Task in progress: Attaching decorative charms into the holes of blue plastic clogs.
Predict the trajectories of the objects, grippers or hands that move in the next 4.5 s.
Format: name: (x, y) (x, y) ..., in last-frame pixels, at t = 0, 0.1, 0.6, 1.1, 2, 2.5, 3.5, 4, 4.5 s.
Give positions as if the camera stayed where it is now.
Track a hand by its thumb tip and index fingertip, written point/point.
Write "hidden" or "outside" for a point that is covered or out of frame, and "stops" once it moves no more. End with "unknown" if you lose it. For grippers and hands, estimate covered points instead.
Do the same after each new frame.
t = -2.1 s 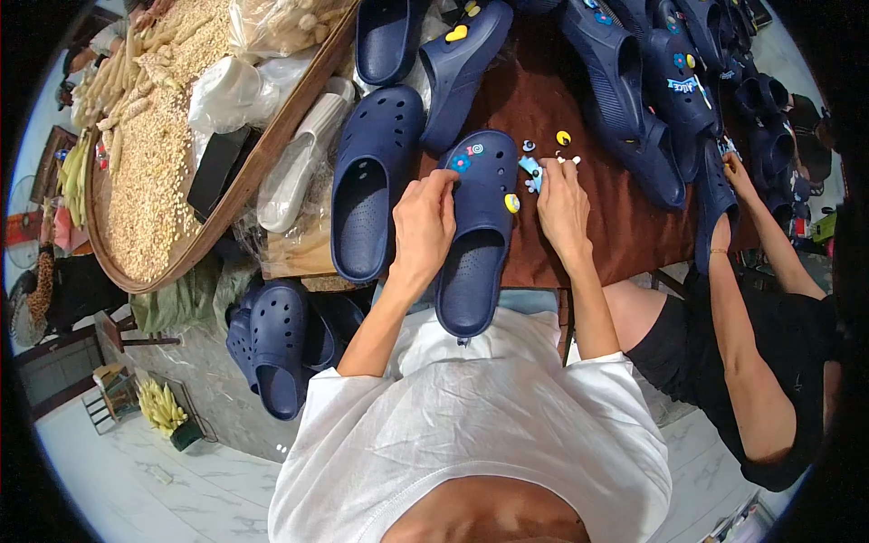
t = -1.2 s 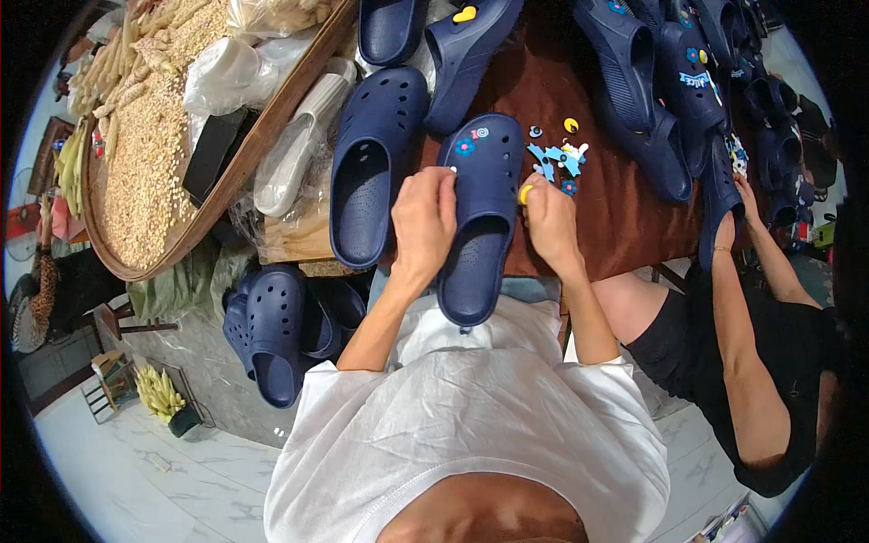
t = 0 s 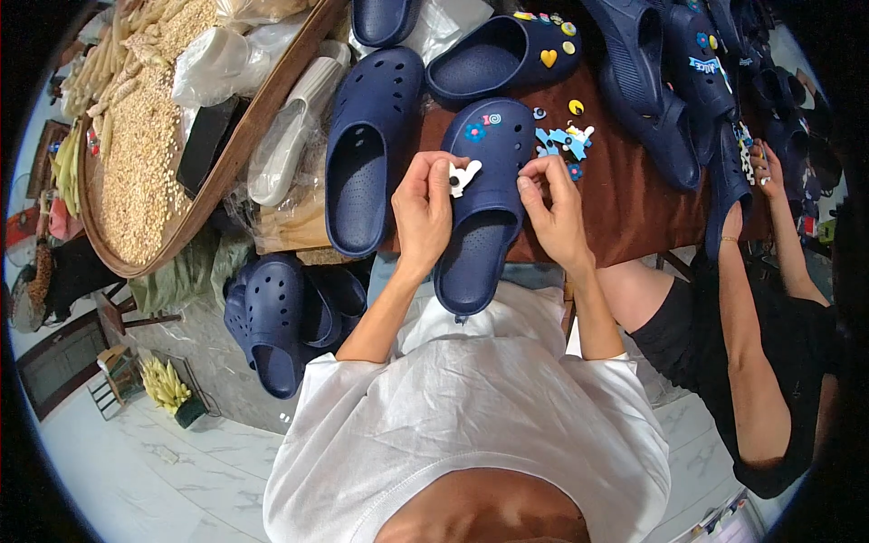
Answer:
navy blue clog: (482, 204) (480, 203) (485, 203) (482, 203) (483, 204) (484, 206) (484, 207) (488, 209) (299, 136)
white figure charm: (463, 176) (468, 174) (570, 140) hidden hidden hidden hidden hidden hidden
left hand: (437, 158)/(453, 163) (448, 160)/(461, 164) (475, 177)/(477, 149) (475, 147)/(467, 116) (479, 140)/(473, 123) (479, 140)/(473, 131) (500, 220)/(483, 166) (418, 224)/(433, 181) (257, 170)/(247, 133)
right hand: (522, 179)/(524, 172) (521, 180)/(526, 169) (562, 146)/(569, 145) (490, 128)/(489, 106) (548, 148)/(556, 134) (500, 210)/(504, 173) (568, 142)/(568, 132) (566, 156)/(568, 143) (485, 124)/(482, 97)

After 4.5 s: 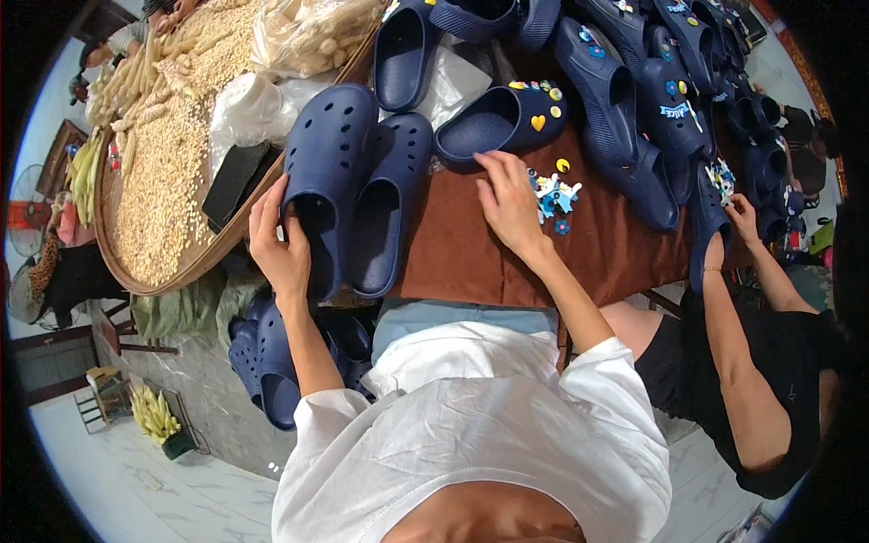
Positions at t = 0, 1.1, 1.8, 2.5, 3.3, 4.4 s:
navy clog with round yellow charms: (500, 125) (487, 216) (486, 246) stops
yellow heart charm: (538, 122) (538, 122) (517, 222) (538, 212) hidden hidden
round yellow badge charm: hidden (471, 182) (470, 217) (480, 205) (492, 192) hidden
left hand: (286, 209)/(281, 175) (464, 211)/(454, 180) (486, 221)/(456, 205) (454, 199)/(451, 205) (468, 183)/(473, 179) (465, 192)/(455, 199)
right hand: (485, 182)/(482, 157) (515, 244)/(518, 238) (508, 225)/(530, 230) (544, 210)/(546, 214) (502, 202)/(506, 184) (507, 192)/(523, 192)

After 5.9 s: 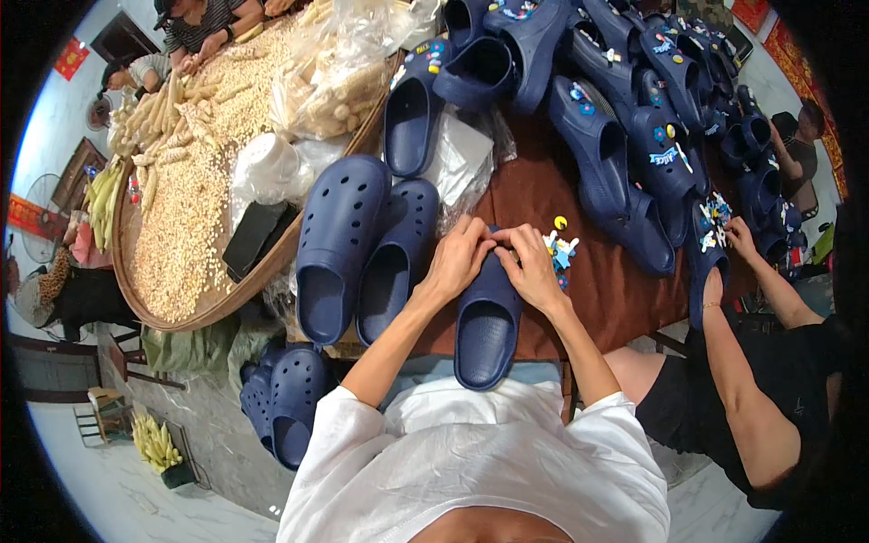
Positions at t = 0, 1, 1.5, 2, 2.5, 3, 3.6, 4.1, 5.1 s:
navy clog with round yellow charms: (489, 304) (488, 304) (491, 307) (491, 308) (491, 307) (489, 312) (489, 305) (385, 205) (331, 154)
left hand: (488, 241)/(485, 235) (492, 238)/(480, 227) (487, 262)/(471, 250) (492, 254)/(463, 252) (477, 247)/(464, 249) (521, 269)/(514, 248) (467, 312)/(467, 271) (327, 181)/(338, 137) (392, 111)/(405, 78)
right hand: (499, 250)/(499, 235) (487, 242)/(484, 228) (497, 227)/(498, 228) (520, 249)/(530, 242) (501, 250)/(513, 248) (520, 250)/(512, 255) (530, 257)/(529, 248) (520, 260)/(519, 255) (508, 260)/(506, 254)

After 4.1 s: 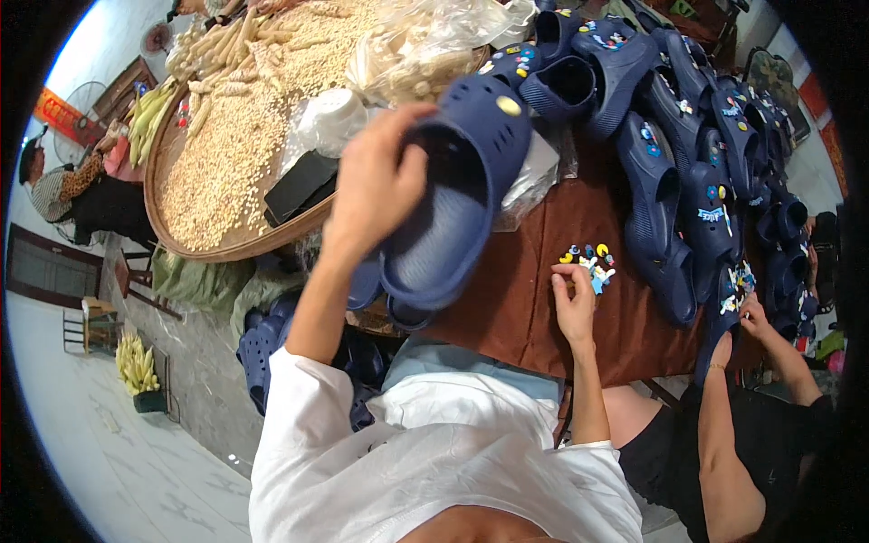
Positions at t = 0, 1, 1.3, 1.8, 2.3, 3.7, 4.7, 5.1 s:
navy clog with round yellow charms: (455, 187) (410, 125) stops
navy clog with Alice and flower charms: (558, 86) (558, 86) (568, 84) (560, 112) (533, 276) (511, 306) stops
blue Alice lettering charm: hidden hidden hidden hidden (527, 211) (508, 265) (539, 273) (552, 277)
left hand: (410, 147)/(431, 108) (484, 100)/(503, 74) (543, 115)/(557, 97) (538, 166)/(547, 156) (501, 365)/(506, 348) (516, 294)/(505, 255) (508, 244)/(500, 241) (544, 275)/(545, 266)
right hand: (559, 276)/(559, 271) (547, 273)/(546, 267) (553, 280)/(551, 275) (563, 285)/(562, 280) (570, 288)/(569, 282) (536, 299)/(548, 296) (537, 298)/(547, 286) (546, 302)/(558, 282)

